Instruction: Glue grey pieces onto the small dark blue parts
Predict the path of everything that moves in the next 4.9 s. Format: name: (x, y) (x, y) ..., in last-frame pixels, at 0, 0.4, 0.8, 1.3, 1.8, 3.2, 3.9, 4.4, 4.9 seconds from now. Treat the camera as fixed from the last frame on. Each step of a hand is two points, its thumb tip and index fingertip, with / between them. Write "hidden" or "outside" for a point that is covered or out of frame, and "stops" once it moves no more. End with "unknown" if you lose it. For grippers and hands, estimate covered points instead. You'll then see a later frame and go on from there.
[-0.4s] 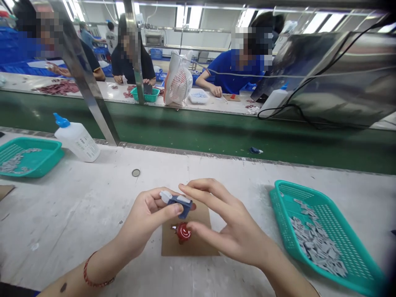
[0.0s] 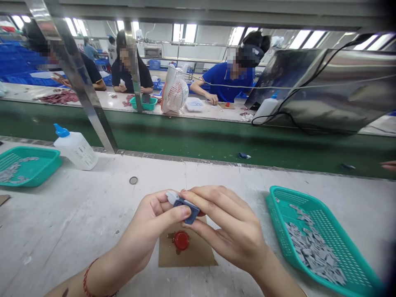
dark blue part with grey tip: (185, 210) hidden (196, 188) (165, 150) hidden (142, 147) stops
dark blue part with grey tip: (244, 155) (244, 155) (244, 155) (244, 155) (244, 155) (178, 205) (178, 207) (180, 208) (177, 207)
left hand: (193, 205)/(194, 209) (198, 204)/(199, 207) (187, 185)/(180, 183) (162, 148)/(161, 148) (173, 143)/(174, 141) (177, 207)/(174, 201) (176, 211)/(175, 205) stops
right hand: (189, 214)/(181, 196) (190, 216)/(185, 197) (231, 200)/(225, 180) (287, 202)/(284, 205) (293, 204)/(284, 202) (221, 206)/(223, 210) (221, 212)/(218, 214) (222, 204)/(216, 205) (219, 207)/(217, 208)

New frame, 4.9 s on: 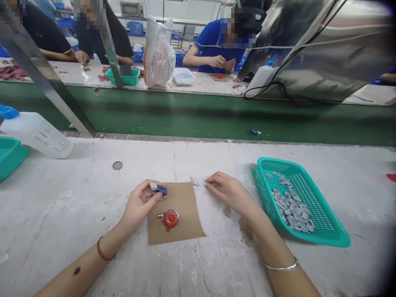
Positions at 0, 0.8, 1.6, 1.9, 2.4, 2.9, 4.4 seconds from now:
dark blue part with grey tip: (160, 190) (153, 191) (155, 193) (153, 192) (152, 194) (163, 197) (158, 119)
small grey piece: (205, 183) (168, 219) (167, 191) (163, 191) (163, 193) hidden hidden
left hand: (163, 191)/(161, 188) (162, 192)/(160, 188) (165, 194)/(164, 190) (164, 194)/(164, 190) (164, 197)/(164, 193) (171, 199)/(175, 195) (157, 122)/(157, 121)
right hand: (208, 184)/(205, 185) (172, 220)/(168, 221) (170, 191)/(167, 192) (166, 191)/(163, 192) (166, 191)/(165, 195) (170, 189)/(169, 188) (225, 162)/(219, 159)

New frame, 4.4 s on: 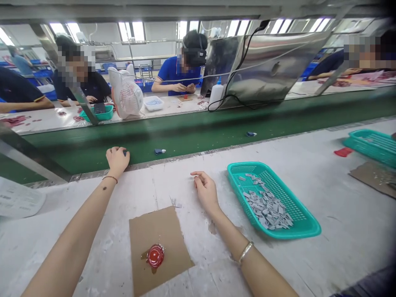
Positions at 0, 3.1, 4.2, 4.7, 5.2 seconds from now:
dark blue part with grey tip: (125, 153) hidden (26, 177) stops
white glue bottle with blue nozzle: (19, 199) hidden outside outside outside

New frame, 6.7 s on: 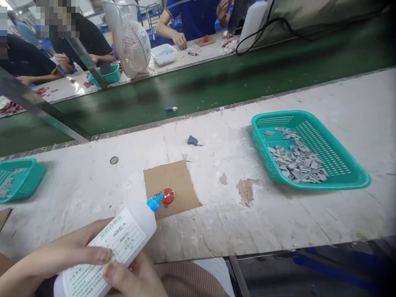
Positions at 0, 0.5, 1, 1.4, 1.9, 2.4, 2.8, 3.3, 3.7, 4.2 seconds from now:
dark blue part with grey tip: (171, 108) (171, 108) (171, 108) (144, 112) (132, 126) (124, 169) (127, 176) (130, 180) (132, 182) (134, 183)
white glue bottle with blue nozzle: (110, 252) (83, 208) (61, 173) stops
small grey piece: hidden hidden hidden hidden (220, 188) (220, 189) (215, 194) (213, 194) (161, 193) (158, 186)
right hand: (104, 273)/(111, 241) (283, 151)/(275, 147) (267, 142)/(261, 143) (265, 145)/(261, 146) (224, 197)/(217, 196) (221, 194)/(221, 189) (222, 198)/(214, 196) (215, 195)/(213, 195) (166, 194)/(160, 192) (159, 188)/(157, 187)

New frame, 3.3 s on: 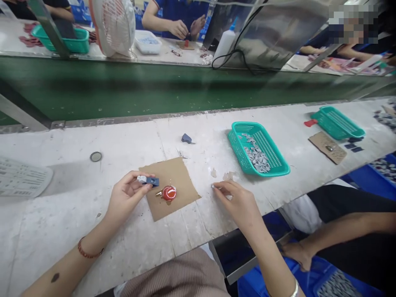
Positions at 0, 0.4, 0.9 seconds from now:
small grey piece: (213, 186) (175, 191) (173, 185)
right hand: (216, 187)/(212, 187) (181, 192)/(173, 191) (175, 186)/(171, 185)

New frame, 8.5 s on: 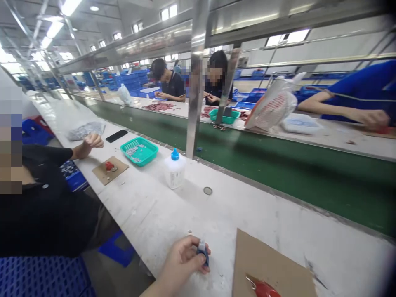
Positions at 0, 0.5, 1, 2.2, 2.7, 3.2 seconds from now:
dark blue part with grey tip: (202, 254) (201, 252) (208, 265) outside outside outside
left hand: (207, 255)/(205, 250) (207, 258)/(208, 250) (214, 270)/(210, 261) outside outside outside

